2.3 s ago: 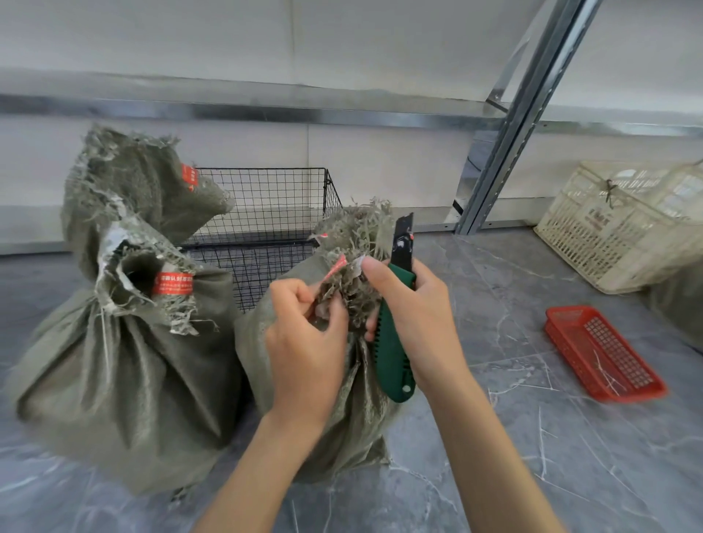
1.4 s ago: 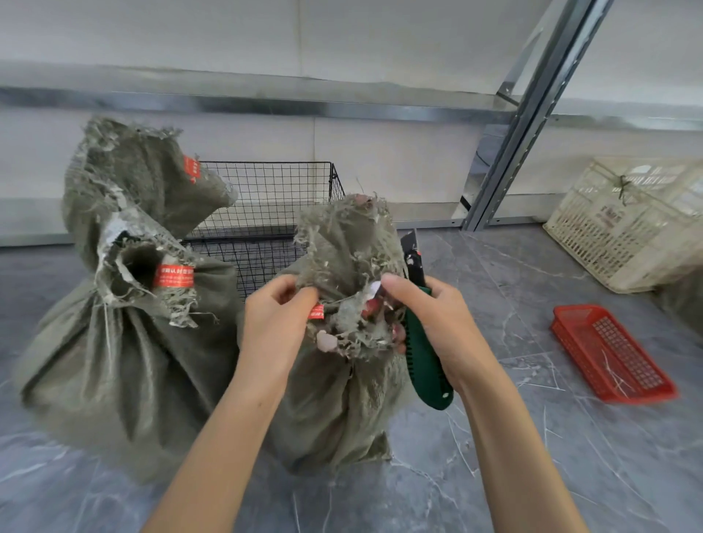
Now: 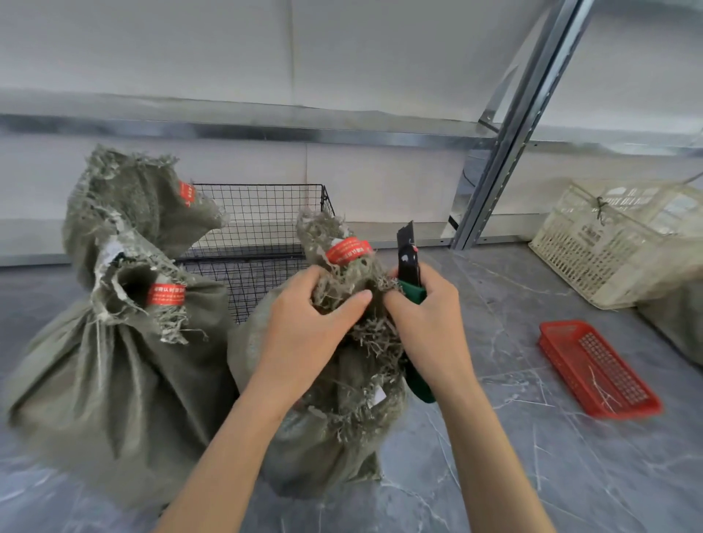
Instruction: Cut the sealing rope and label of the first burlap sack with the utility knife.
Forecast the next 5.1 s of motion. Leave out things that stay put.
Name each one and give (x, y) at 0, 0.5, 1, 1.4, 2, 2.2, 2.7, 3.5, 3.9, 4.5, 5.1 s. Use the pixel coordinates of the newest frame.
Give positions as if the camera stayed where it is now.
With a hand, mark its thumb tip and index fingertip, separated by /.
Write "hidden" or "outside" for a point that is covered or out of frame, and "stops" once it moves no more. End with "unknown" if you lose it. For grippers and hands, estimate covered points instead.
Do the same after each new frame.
gray-green woven sack: (324, 385) (326, 387) (323, 385) (321, 383) (323, 389) (327, 387) (334, 386) (330, 401) (320, 404) (319, 397) (319, 395)
green utility knife: (412, 297) (435, 288) (395, 285) (385, 315) (387, 299) (394, 296) (418, 295) (391, 346) (361, 370) (370, 357) (360, 374)
left hand: (370, 289)/(360, 285) (306, 275)/(312, 259) (337, 269)/(330, 261) (328, 266)/(330, 265) (349, 278)/(353, 277) (355, 257)/(354, 262) (337, 223)/(354, 233) (357, 245)/(355, 281) (313, 249)/(320, 295) (319, 249)/(326, 290) (306, 249)/(312, 290)
right hand: (385, 294)/(380, 290) (412, 287)/(418, 285) (370, 281)/(379, 288) (372, 312)/(385, 329) (368, 291)/(373, 305) (364, 289)/(362, 291) (388, 293)/(375, 285) (369, 286)/(354, 305) (335, 296)/(315, 305) (343, 290)/(327, 307) (331, 296)/(321, 318)

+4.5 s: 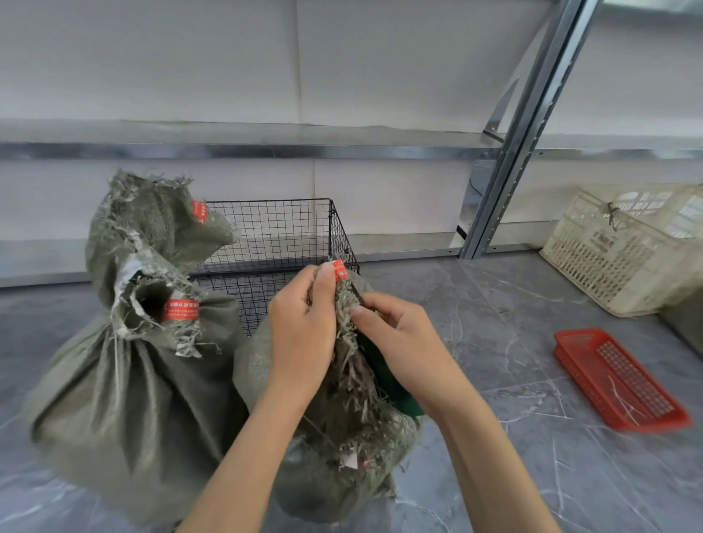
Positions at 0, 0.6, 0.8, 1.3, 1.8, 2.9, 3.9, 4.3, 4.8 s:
gray-green woven sack: (330, 409) (329, 407) (323, 411) (320, 412) (320, 411) (316, 410) (315, 419) (313, 411) (313, 411)
green utility knife: (379, 368) (369, 386) (366, 392) (370, 377) (399, 356) (371, 360) (360, 419) (374, 404) (355, 396)
left hand: (327, 262)/(334, 303) (314, 263)/(321, 302) (306, 268)/(317, 309) (313, 268)/(320, 309) (332, 273)/(333, 305) (314, 260)/(319, 299) (295, 268)/(305, 313) (312, 259)/(317, 302) (317, 261)/(333, 284)
right hand: (351, 302)/(336, 319) (339, 309)/(330, 330) (338, 316)/(319, 320) (341, 314)/(323, 318) (369, 319)/(356, 330) (343, 309)/(324, 313) (332, 324)/(312, 320) (334, 316)/(318, 318) (313, 317)/(297, 318)

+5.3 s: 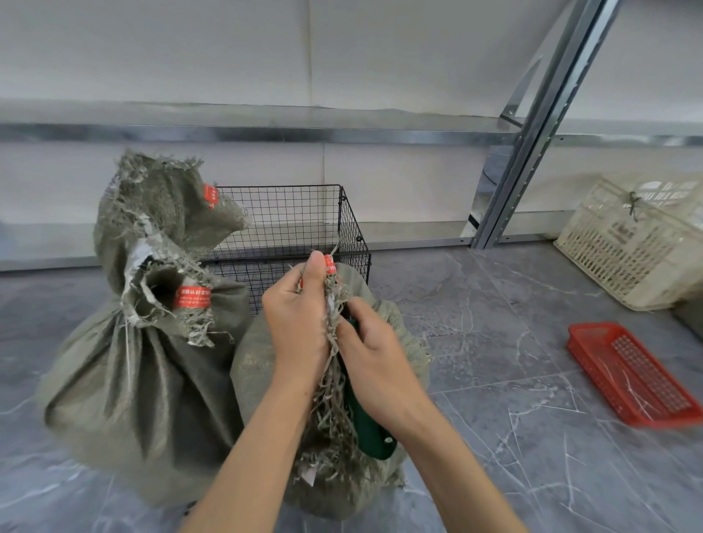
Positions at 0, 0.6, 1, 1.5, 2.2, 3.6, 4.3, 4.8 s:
gray-green woven sack: (327, 398) (326, 399) (327, 398) (326, 399) (324, 396) (367, 379) (399, 370) (430, 368)
green utility knife: (355, 396) (351, 404) (353, 406) (350, 414) (339, 371) (490, 329) (564, 452) (531, 530)
left hand: (317, 251)/(319, 297) (317, 251)/(317, 300) (316, 250)/(318, 300) (317, 250)/(317, 300) (284, 244)/(301, 281) (386, 312)/(394, 293) (470, 444)/(483, 396) (514, 426)/(518, 389)
right hand: (327, 308)/(320, 329) (330, 313)/(321, 331) (332, 313)/(324, 331) (331, 315)/(322, 329) (334, 295)/(316, 302) (440, 289)/(440, 264) (532, 426)/(529, 411) (515, 527)/(515, 507)

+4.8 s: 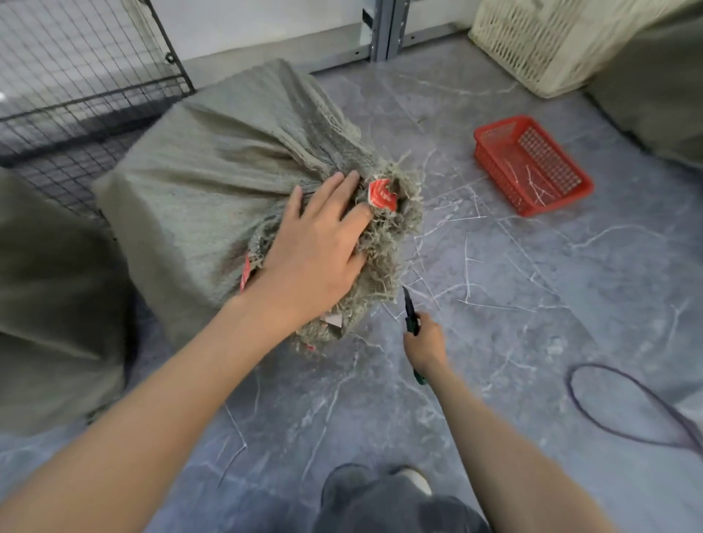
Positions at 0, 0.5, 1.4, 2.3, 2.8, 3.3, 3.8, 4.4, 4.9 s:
gray-green woven sack: (242, 203) (257, 198) (181, 208) (125, 245) (162, 231) (161, 220) (162, 218) (190, 207) (189, 203)
green utility knife: (414, 333) (412, 327) (396, 373) stops
left hand: (361, 244)/(365, 200) (374, 245)/(373, 192) (272, 213)/(272, 151) (108, 222)/(120, 190) outside/(6, 165) (155, 332)/(161, 348) (250, 361)/(251, 384) (289, 339)/(287, 344) (289, 335)/(283, 339)
right hand: (411, 332)/(413, 316) (419, 347)/(420, 335) (312, 174)/(329, 100) (87, 294)/(146, 176) (152, 177)/(158, 155) (162, 135)/(162, 110) (158, 126)/(158, 128) (155, 128)/(154, 115) (156, 120)/(163, 107)

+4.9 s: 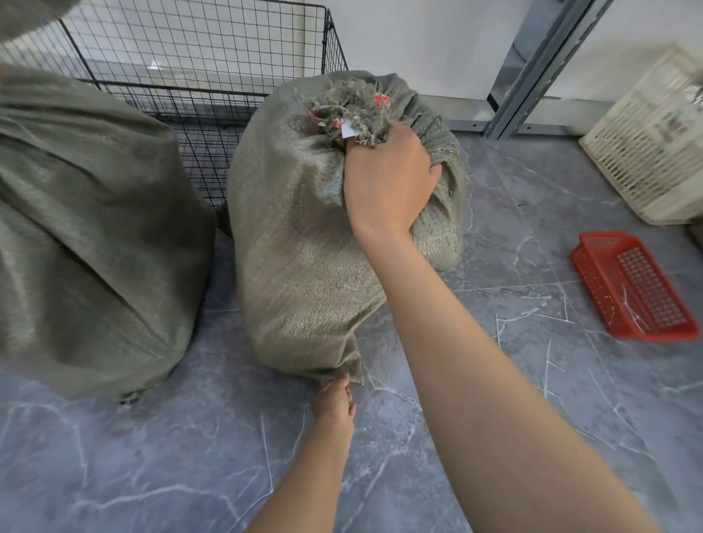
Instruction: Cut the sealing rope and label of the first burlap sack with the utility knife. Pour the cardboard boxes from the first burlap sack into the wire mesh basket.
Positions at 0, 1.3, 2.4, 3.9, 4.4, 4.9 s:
gray-green woven sack: (330, 220) (554, 84) hidden hidden hidden hidden
left hand: (351, 379)/(348, 383) (147, 136)/(139, 125) unknown
right hand: (367, 142)/(372, 131) outside unknown

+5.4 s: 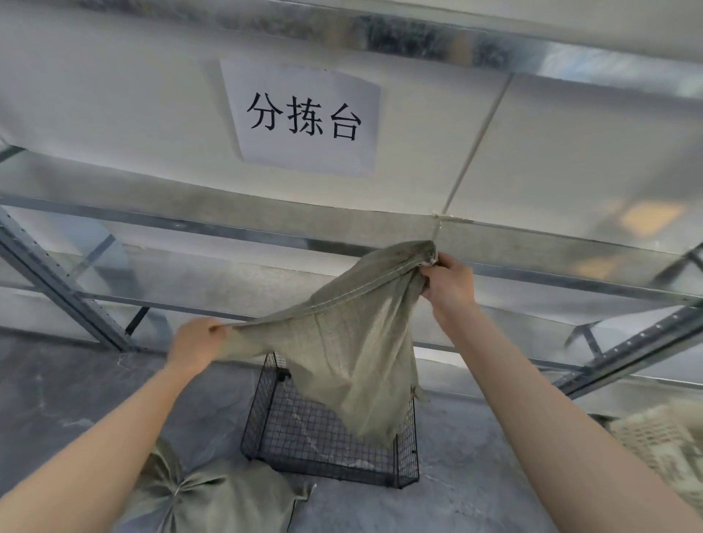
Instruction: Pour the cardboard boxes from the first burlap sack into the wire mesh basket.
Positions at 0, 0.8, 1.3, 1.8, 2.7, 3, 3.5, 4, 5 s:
gray-green woven sack: (357, 341) (375, 314) (369, 304) (361, 325) (350, 346) (342, 349) (357, 348) (369, 379) (410, 383)
bunch of small cardboard boxes: hidden (359, 433) (362, 436) (348, 490) stops
left hand: (222, 329)/(225, 343) (271, 216)/(274, 223) (268, 191)/(265, 199) (254, 217)/(244, 232) (209, 228)/(209, 221) (208, 234)/(207, 228) (264, 250)/(264, 244) (384, 247)/(390, 259) (321, 258)/(320, 236)
right hand: (423, 279)/(412, 267) (507, 277)/(494, 270) (518, 263)/(521, 229) (497, 268)/(496, 261) (507, 279)/(522, 300) (496, 305)/(496, 307) (474, 275)/(481, 295) (412, 262)/(402, 285) (531, 250)/(509, 228)

